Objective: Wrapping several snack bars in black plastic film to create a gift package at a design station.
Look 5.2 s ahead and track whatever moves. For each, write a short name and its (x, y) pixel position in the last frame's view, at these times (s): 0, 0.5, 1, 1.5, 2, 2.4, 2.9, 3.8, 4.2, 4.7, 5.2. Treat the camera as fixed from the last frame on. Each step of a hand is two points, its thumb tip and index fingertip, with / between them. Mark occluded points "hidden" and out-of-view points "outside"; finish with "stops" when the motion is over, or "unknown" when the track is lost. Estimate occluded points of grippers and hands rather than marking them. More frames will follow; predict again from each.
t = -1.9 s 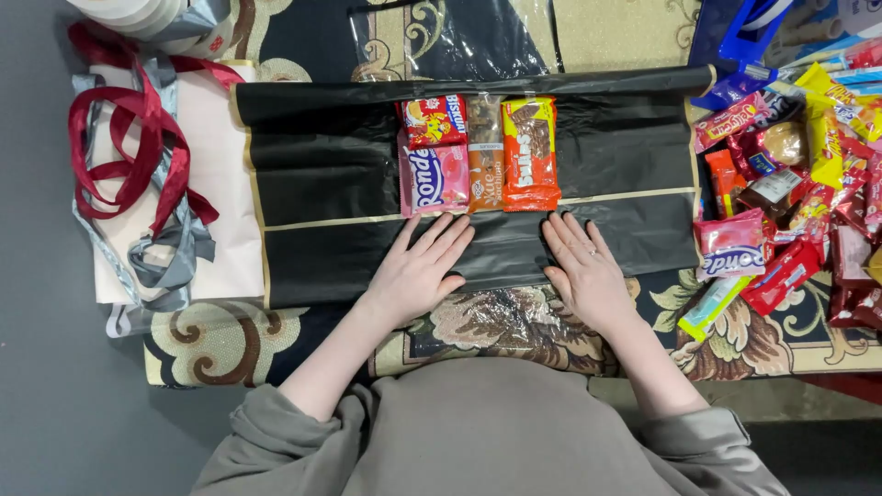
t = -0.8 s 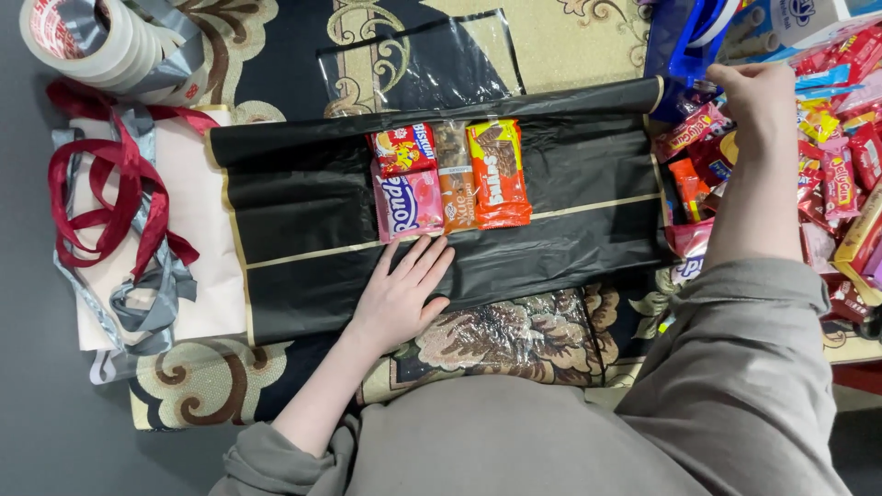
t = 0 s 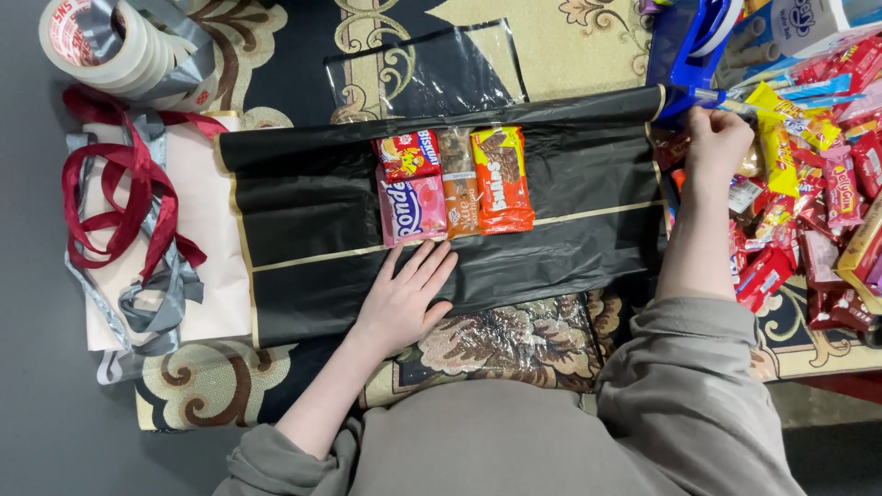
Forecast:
left hand: (450, 302)/(455, 257) (450, 301)/(455, 256) (450, 300)/(456, 256) (450, 300)/(456, 256) (455, 302)/(457, 256) (454, 303)/(456, 257) (453, 302)/(457, 257) (450, 303)/(456, 258) (450, 302)/(456, 257) (451, 304)/(457, 260) (435, 292)/(420, 278)
right hand: (696, 108)/(691, 118) (687, 136)/(680, 145) (691, 129)/(700, 120) (679, 126)/(679, 133) (563, 211)/(553, 208) (557, 222)/(545, 213) (537, 221)/(547, 217) (718, 83)/(713, 84) (715, 81)/(715, 85) (703, 110)/(702, 113) (683, 122)/(689, 129)

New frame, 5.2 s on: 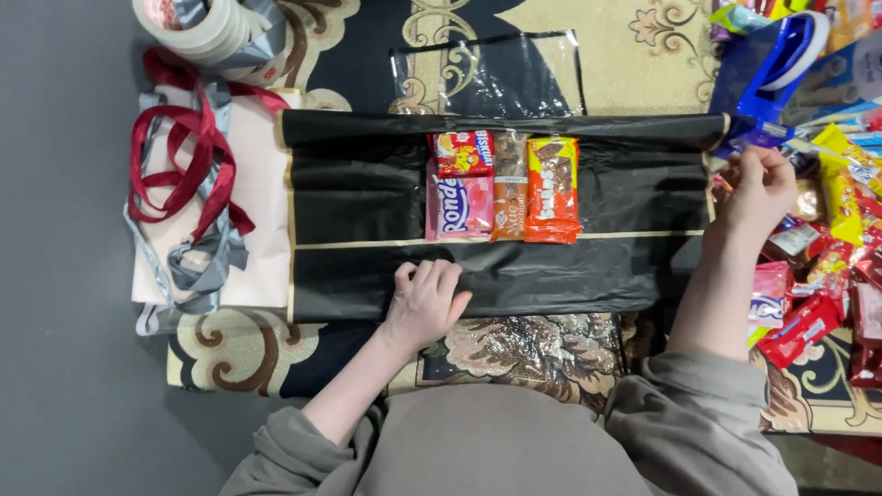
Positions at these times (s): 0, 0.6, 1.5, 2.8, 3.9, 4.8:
black wrapping film with gold trim: (499, 218) (500, 215) (503, 214) (500, 196) (505, 189) (503, 181)
left hand: (469, 290)/(456, 274) (402, 241)/(409, 239) (412, 244)/(407, 237) (399, 257)/(398, 251) (437, 246)/(430, 245) (474, 232)/(470, 233)
right hand: (746, 154)/(751, 162) (443, 276)/(426, 248) (433, 273)/(421, 240) (603, 250)/(606, 247) (582, 252)/(592, 240) (548, 238)/(550, 237)

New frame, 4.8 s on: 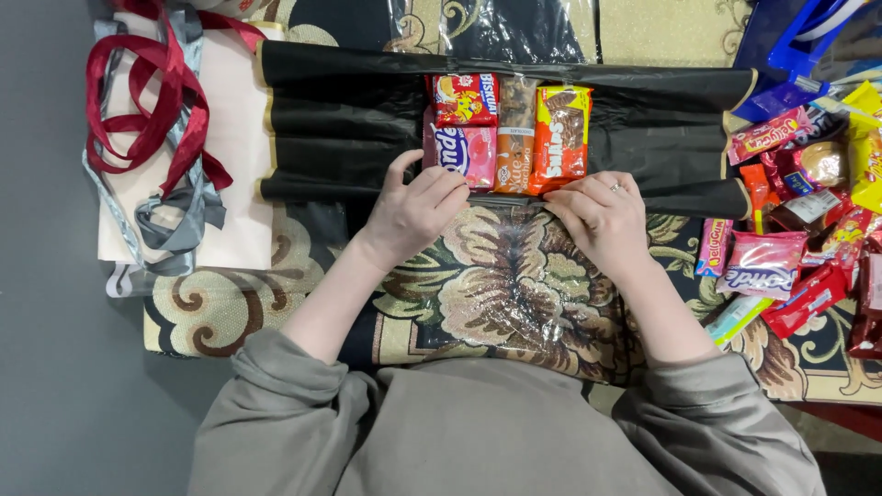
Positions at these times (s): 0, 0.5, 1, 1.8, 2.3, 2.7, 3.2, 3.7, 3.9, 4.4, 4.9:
left hand: (469, 191)/(465, 193) (456, 196)/(445, 189) (459, 189)/(452, 185) (509, 187)/(504, 183) (508, 191)/(503, 180) (509, 189)/(501, 184) (502, 187)/(506, 183) (501, 190)/(505, 186) (501, 190)/(504, 186) (500, 191)/(504, 186) (508, 188)/(507, 180)
right hand: (548, 200)/(552, 199) (524, 197)/(527, 197) (526, 191)/(526, 183) (590, 198)/(599, 180) (532, 207)/(538, 190) (524, 190)/(531, 190) (821, 67)/(813, 71) (819, 84)/(848, 128) (795, 110)/(799, 112) (779, 114)/(782, 115) (595, 198)/(580, 173)

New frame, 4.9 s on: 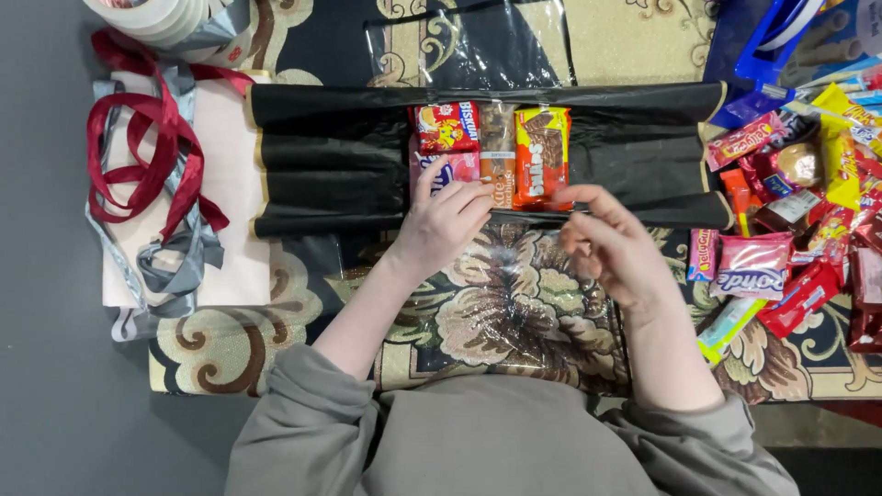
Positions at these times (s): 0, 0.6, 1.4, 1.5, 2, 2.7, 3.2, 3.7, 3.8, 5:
piece of clear tape: (549, 209) (500, 216) (500, 216) (502, 216) hidden hidden hidden hidden hidden hidden
left hand: (494, 210)/(492, 202) (489, 209)/(491, 203) (491, 209)/(493, 207) (490, 208)/(494, 207) (495, 210)/(494, 204) (530, 207)/(533, 196) (531, 206)/(534, 199) (534, 205)/(530, 201) (532, 202)/(531, 201) (532, 207)/(529, 210)
right hand: (577, 215)/(561, 191) (517, 228)/(504, 206) (513, 221)/(501, 203) (523, 217)/(513, 193) (529, 228)/(521, 212) (577, 219)/(579, 203) (575, 216)/(587, 204) (574, 211)/(586, 212) (592, 198)/(600, 190) (758, 110)/(760, 114)

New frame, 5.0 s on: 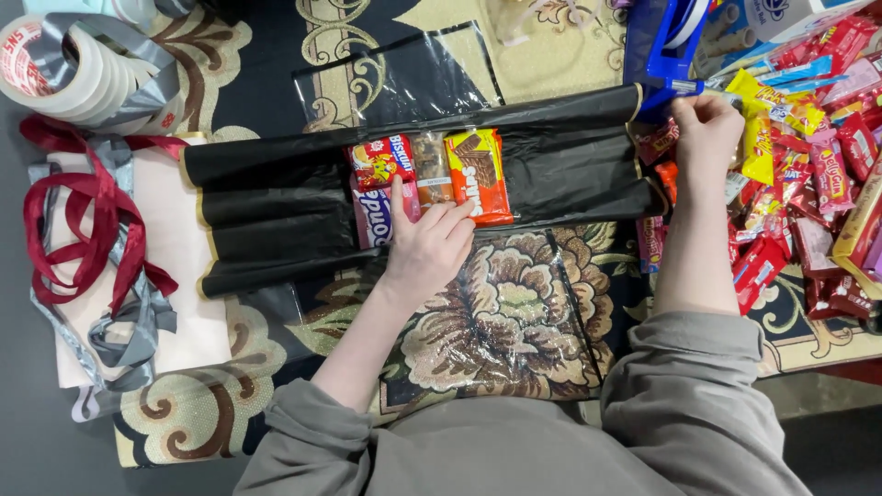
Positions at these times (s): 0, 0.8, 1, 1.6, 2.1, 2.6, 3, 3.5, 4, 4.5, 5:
left hand: (472, 224)/(470, 227) (481, 219)/(482, 211) (481, 218)/(483, 212) (481, 218)/(482, 212) (481, 220)/(484, 214) (482, 221)/(484, 213) (482, 220)/(484, 212) (482, 225)/(482, 211) (488, 223)/(497, 216) (487, 223)/(485, 228) (487, 221)/(482, 228)
right hand: (678, 101)/(680, 105) (526, 235)/(518, 221) (518, 239)/(508, 226) (518, 231)/(510, 221) (513, 228)/(511, 210) (505, 225)/(504, 217) (505, 219)/(503, 213) (512, 228)/(520, 218) (510, 228)/(522, 219) (509, 226)/(520, 226) (505, 220)/(508, 216)

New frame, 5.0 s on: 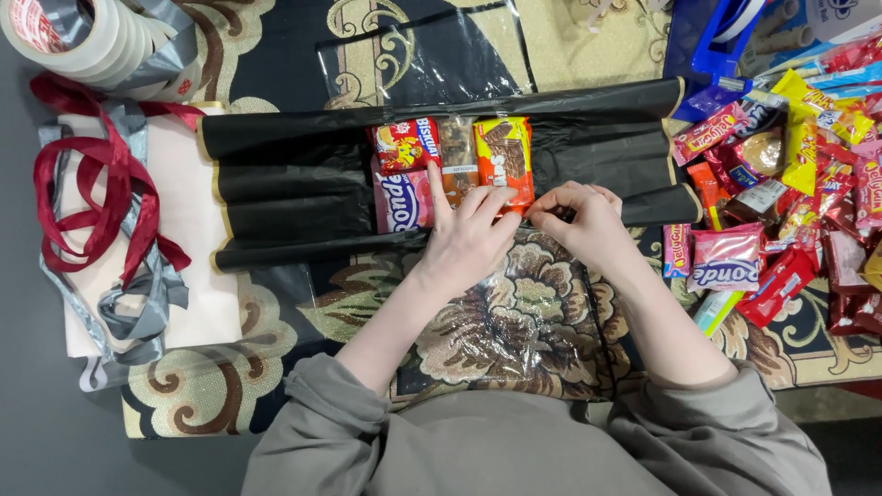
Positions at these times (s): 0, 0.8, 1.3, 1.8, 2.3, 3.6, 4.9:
left hand: (513, 217)/(508, 223) (516, 211)/(511, 213) (518, 212)/(513, 209) (516, 212)/(517, 204) (510, 213)/(520, 202) (382, 242)/(376, 243) (386, 248)/(389, 246)
right hand: (529, 216)/(533, 212) (534, 211)/(538, 209) (537, 208)/(539, 206) (537, 206)/(541, 202) (536, 210)/(543, 205) (733, 71)/(731, 79) (729, 120)/(719, 117)

